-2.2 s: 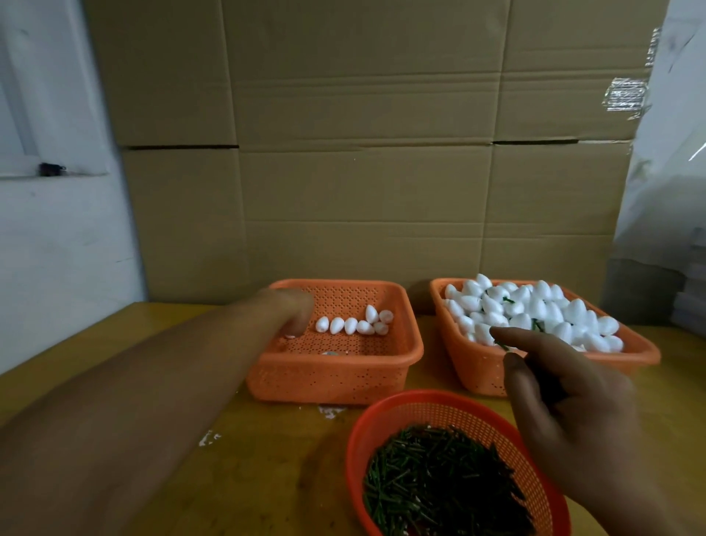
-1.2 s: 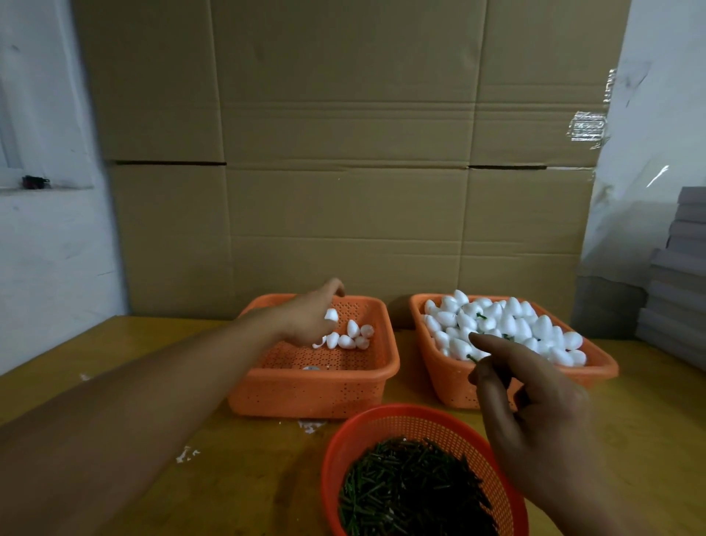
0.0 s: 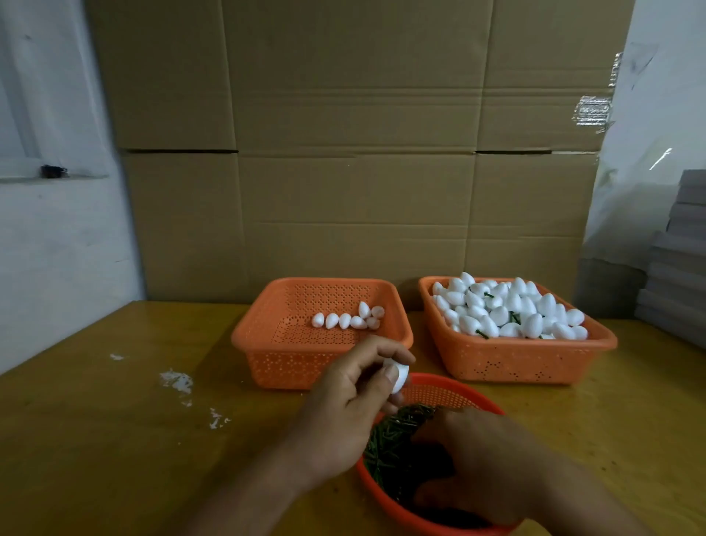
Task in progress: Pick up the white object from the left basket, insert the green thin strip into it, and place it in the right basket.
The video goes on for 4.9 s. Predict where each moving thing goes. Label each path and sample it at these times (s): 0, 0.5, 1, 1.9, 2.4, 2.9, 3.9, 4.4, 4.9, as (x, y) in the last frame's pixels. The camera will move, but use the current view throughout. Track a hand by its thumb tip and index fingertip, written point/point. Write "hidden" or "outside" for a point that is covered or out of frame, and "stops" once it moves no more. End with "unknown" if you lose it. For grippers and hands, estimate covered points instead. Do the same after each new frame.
white foam bud: (397, 376) (389, 359) (378, 363) (374, 364) (384, 374) (395, 351) (484, 300) (523, 299) hidden
thin green stem: hidden hidden hidden (393, 369) (395, 377) (433, 354) (493, 317) hidden hidden
left hand: (402, 370)/(417, 360) (395, 359)/(410, 366) (375, 345)/(400, 351) (374, 328)/(384, 382) (383, 338)/(383, 383) (404, 357)/(415, 359) (398, 354)/(417, 341) (396, 365)/(411, 356) (399, 364)/(416, 363)
right hand: (408, 489)/(416, 451) (426, 455)/(414, 444) (427, 375)/(452, 412) (400, 380)/(407, 377) (397, 385)/(399, 380) (402, 376)/(396, 376) (491, 322)/(491, 326) (529, 309)/(529, 326) (517, 304)/(519, 314)

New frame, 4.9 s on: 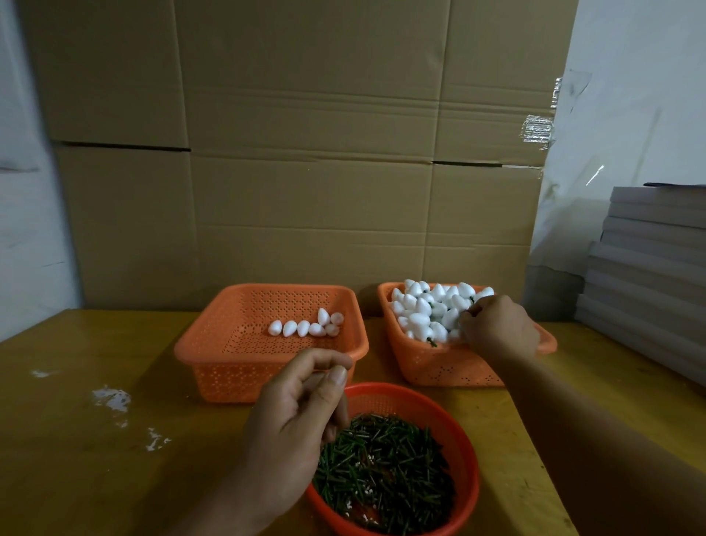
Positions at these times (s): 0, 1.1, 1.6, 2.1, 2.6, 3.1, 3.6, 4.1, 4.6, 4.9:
white foam bud: (275, 328) (275, 328) (283, 327) (292, 325) (300, 323) (323, 376) (351, 401) (345, 381) (337, 388) (339, 391)
left hand: (344, 376)/(363, 373) (281, 311)/(287, 296) (286, 349)/(290, 320) (276, 347)/(281, 344) (302, 336)/(315, 319) (329, 395)/(344, 377) (357, 391)/(379, 377) (351, 380)/(372, 372) (340, 370)/(363, 388) (343, 374)/(362, 393)
right hand: (468, 310)/(470, 319) (384, 398)/(375, 376) (384, 405)/(373, 385) (387, 401)/(377, 380) (379, 412)/(370, 392) (364, 453)/(351, 438) (353, 481)/(355, 450) (362, 452)/(375, 452) (369, 407)/(406, 440) (390, 385)/(366, 400)

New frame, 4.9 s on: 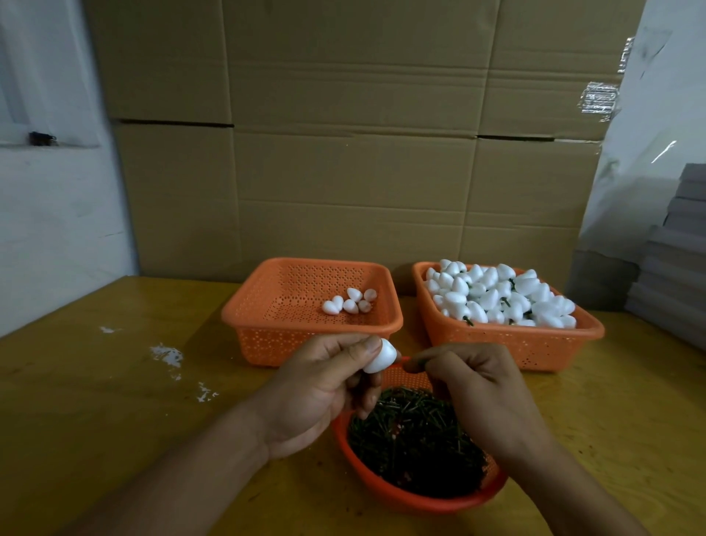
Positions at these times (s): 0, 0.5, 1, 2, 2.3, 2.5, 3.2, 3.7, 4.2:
white foam bud: (379, 355) (379, 357) (375, 354) (371, 351) (369, 351) (372, 353) (374, 359) (385, 336) (380, 338)
thin green stem: hidden hidden hidden hidden (402, 347) (395, 351) (389, 361) hidden hidden
left hand: (381, 342)/(398, 363) (382, 345)/(398, 364) (379, 342)/(391, 357) (370, 333)/(395, 356) (370, 328)/(376, 359) (371, 329)/(378, 358) (377, 332)/(379, 359) (385, 347)/(398, 334) (387, 342)/(391, 344)
right hand: (427, 356)/(402, 369) (435, 346)/(419, 350) (398, 477)/(411, 456) (402, 377)/(438, 422) (421, 355)/(408, 360) (414, 361)/(403, 363) (388, 371)/(388, 364) (390, 365)/(386, 367) (386, 361)/(380, 368)

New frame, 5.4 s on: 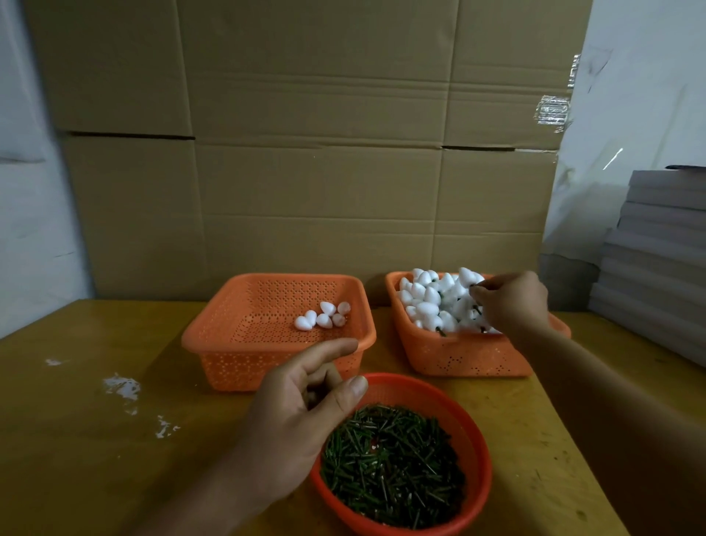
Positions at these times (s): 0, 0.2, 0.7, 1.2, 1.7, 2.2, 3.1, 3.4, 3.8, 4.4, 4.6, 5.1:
white foam bud: (302, 323) (302, 323) (302, 323) (302, 323) hidden hidden hidden (319, 311) (342, 324) (352, 373) (357, 386) (352, 381)
left hand: (365, 386)/(363, 340) (359, 385)/(360, 338) (358, 367)/(335, 390) (289, 288)/(289, 286) (310, 365)/(303, 338) (322, 331)/(321, 318) (304, 334)/(321, 321) (314, 315)/(328, 308) (341, 332)/(351, 319) (357, 375)/(379, 359) (357, 402)/(380, 366) (351, 385)/(366, 364)
right hand: (479, 288)/(477, 297) (476, 288)/(476, 300) (490, 277)/(466, 268) (420, 362)/(392, 343) (420, 366)/(395, 348) (416, 370)/(394, 355) (403, 383)/(379, 371) (395, 387)/(375, 369) (381, 427)/(362, 402) (366, 493)/(365, 439) (372, 478)/(382, 452) (372, 449)/(364, 440)

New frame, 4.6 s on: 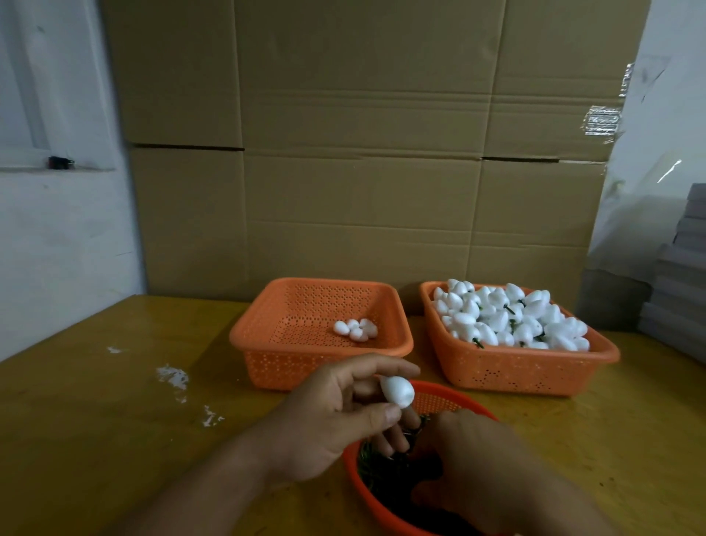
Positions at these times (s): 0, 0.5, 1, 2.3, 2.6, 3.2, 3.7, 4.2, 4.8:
white foam bud: (398, 391) (393, 386) (375, 376) (374, 379) (374, 381) (385, 361) (381, 361) (407, 338) (530, 288)
thin green stem: hidden hidden (411, 394) (391, 382) (390, 387) hidden hidden (411, 360) (541, 297)
left hand: (398, 407)/(421, 372) (393, 389)/(407, 370) (371, 355)/(389, 375) (369, 350)/(385, 380) (368, 352)/(389, 385) (391, 370)/(397, 375) (396, 372)/(393, 393) (396, 380)/(406, 341) (399, 390)/(411, 391)
right hand: (408, 484)/(418, 460) (408, 455)/(399, 446) (418, 388)/(420, 400) (397, 389)/(391, 375) (392, 395)/(390, 389) (389, 393)/(389, 405) (387, 394)/(380, 402) (410, 364)/(404, 367) (539, 304)/(532, 304)

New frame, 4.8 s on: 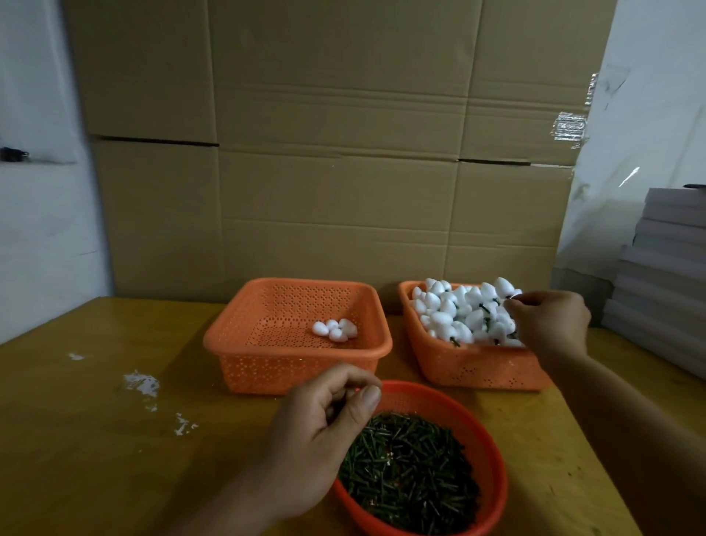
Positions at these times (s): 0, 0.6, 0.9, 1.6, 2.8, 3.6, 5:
white foam bud: (504, 287) (490, 292) (488, 291) hidden hidden hidden hidden
white foam bud: (320, 328) (320, 328) (320, 328) (320, 328) hidden (377, 307) (375, 376)
left hand: (379, 393)/(390, 392) (379, 392)/(393, 400) (380, 397)/(374, 419) (321, 302)/(323, 307) (356, 333)/(350, 339) (376, 320)/(383, 299) (377, 362)/(380, 364)
right hand: (512, 302)/(506, 302) (507, 301)/(499, 311) (513, 292)/(498, 279) (411, 396)/(394, 372) (410, 405)/(396, 365) (405, 406)/(391, 379) (381, 460)/(391, 451)

